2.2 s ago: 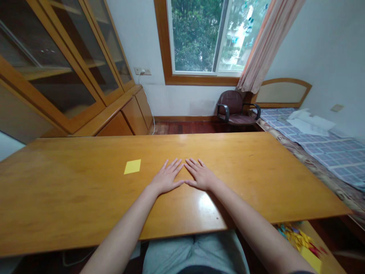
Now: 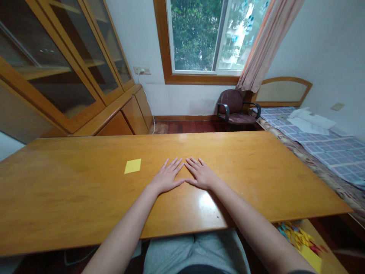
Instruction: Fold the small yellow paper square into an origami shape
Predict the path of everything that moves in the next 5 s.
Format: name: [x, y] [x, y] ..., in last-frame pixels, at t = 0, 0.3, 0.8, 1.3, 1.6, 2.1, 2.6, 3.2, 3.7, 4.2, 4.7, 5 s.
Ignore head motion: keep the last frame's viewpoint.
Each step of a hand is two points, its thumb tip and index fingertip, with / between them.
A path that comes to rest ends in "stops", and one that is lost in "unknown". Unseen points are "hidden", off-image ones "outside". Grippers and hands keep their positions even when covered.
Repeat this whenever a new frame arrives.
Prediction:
small yellow paper square: [133, 166] [133, 166] [134, 166] [157, 168] [171, 170] [169, 170] [175, 166] stops
left hand: [184, 181]/[185, 163] [175, 172]/[177, 160] [135, 169]/[133, 161] [157, 172]/[155, 162] [169, 174]/[169, 162] [166, 177]/[164, 165] [172, 171]/[173, 161] [174, 171]/[175, 160] [174, 171]/[176, 162] [174, 170]/[176, 158] [175, 173]/[176, 161] [175, 171]/[176, 162]
right hand: [187, 181]/[185, 164] [193, 171]/[190, 164] [197, 166]/[194, 161] [196, 167]/[193, 162] [194, 170]/[191, 166] [176, 177]/[176, 165] [178, 173]/[178, 162] [181, 171]/[181, 162] [181, 172]/[181, 161] [180, 173]/[179, 161] [181, 171]/[180, 162] [182, 170]/[180, 163]

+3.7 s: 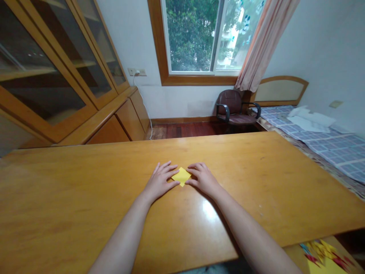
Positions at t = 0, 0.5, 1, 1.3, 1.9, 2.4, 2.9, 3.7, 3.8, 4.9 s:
left hand: [179, 183]/[180, 171] [178, 182]/[179, 167] [179, 185]/[180, 170] [179, 182]/[179, 171] [180, 176]/[181, 171] [180, 175]/[179, 177] [181, 176]/[181, 175] [183, 180]/[182, 181] [183, 181]/[183, 181] [182, 178]/[182, 183]
right hand: [186, 183]/[185, 170] [185, 185]/[183, 170] [187, 183]/[184, 171] [187, 181]/[185, 173] [188, 178]/[186, 172] [185, 177]/[185, 175] [186, 176]/[185, 174] [187, 176]/[188, 176] [187, 175]/[189, 175] [186, 177]/[185, 168]

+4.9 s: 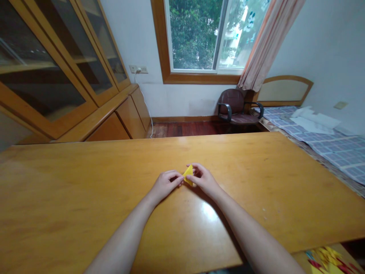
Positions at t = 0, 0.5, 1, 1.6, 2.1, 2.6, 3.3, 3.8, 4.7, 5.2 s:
small yellow paper square: [189, 174] [190, 174] [189, 174] [188, 180] [188, 181] [188, 181] [188, 174] [189, 174] [188, 174] [183, 168]
left hand: [183, 178]/[182, 184] [183, 179]/[184, 181] [183, 179]/[183, 182] [183, 181]/[184, 185] [183, 181]/[182, 186] [183, 181]/[182, 187] [182, 177]/[181, 183] [183, 179]/[183, 184] [183, 178]/[183, 183] [179, 173]/[179, 177]
right hand: [187, 178]/[187, 167] [188, 176]/[189, 165] [187, 177]/[188, 166] [190, 173]/[191, 174] [192, 170]/[193, 173] [194, 166]/[194, 174] [187, 177]/[187, 178] stops

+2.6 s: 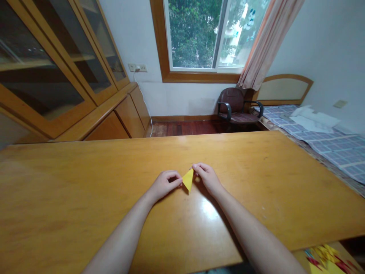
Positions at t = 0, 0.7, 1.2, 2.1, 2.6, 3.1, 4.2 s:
small yellow paper square: [188, 180] [187, 173] [188, 173] [188, 173] [182, 167] [178, 164] [177, 162]
left hand: [182, 180]/[181, 186] [181, 176]/[180, 181] [182, 177]/[182, 183] [183, 177]/[182, 182] [178, 172]/[178, 176] [174, 168]/[174, 172] [172, 167]/[172, 170]
right hand: [193, 165]/[193, 173] [186, 176]/[186, 177] [186, 176]/[187, 178] [185, 176]/[186, 177] [186, 176]/[186, 178] [189, 170]/[188, 175] [189, 169]/[188, 174]

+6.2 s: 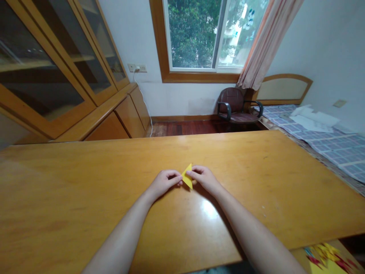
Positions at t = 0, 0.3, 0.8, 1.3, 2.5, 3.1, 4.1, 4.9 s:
small yellow paper square: [187, 177] [187, 178] [187, 179] [186, 174] [182, 183] [182, 182] [178, 176] [180, 172]
left hand: [183, 178]/[182, 183] [183, 179]/[182, 185] [183, 180]/[182, 186] [182, 176]/[181, 182] [181, 175]/[182, 175] [179, 173]/[178, 176] [176, 169]/[175, 170] [174, 166]/[173, 166]
right hand: [188, 171]/[189, 176] [189, 169]/[191, 177] [193, 167]/[192, 172] [187, 172]/[187, 176] [183, 180]/[183, 184] [183, 179]/[183, 183] [186, 176]/[185, 179] [190, 169]/[190, 174]

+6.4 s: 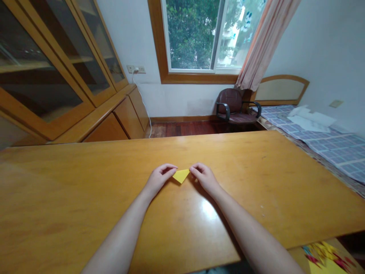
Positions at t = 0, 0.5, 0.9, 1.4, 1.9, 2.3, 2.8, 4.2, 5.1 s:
small yellow paper square: [181, 175] [182, 177] [181, 175] [183, 176] [186, 173] [188, 169] [183, 175] [182, 181] [183, 172]
left hand: [177, 170]/[177, 170] [180, 174]/[179, 178] [178, 172]/[178, 176] [179, 173]/[178, 177] [178, 173]/[177, 177] [176, 171]/[175, 175] [178, 171]/[178, 174] [180, 177]/[180, 181] [176, 171]/[175, 175]
right hand: [190, 168]/[191, 173] [190, 169]/[190, 173] [190, 168]/[189, 171] [190, 169]/[190, 173] [194, 166]/[195, 169] [197, 163]/[198, 167] [192, 167]/[192, 171] [187, 176]/[186, 179] [198, 163]/[197, 166]

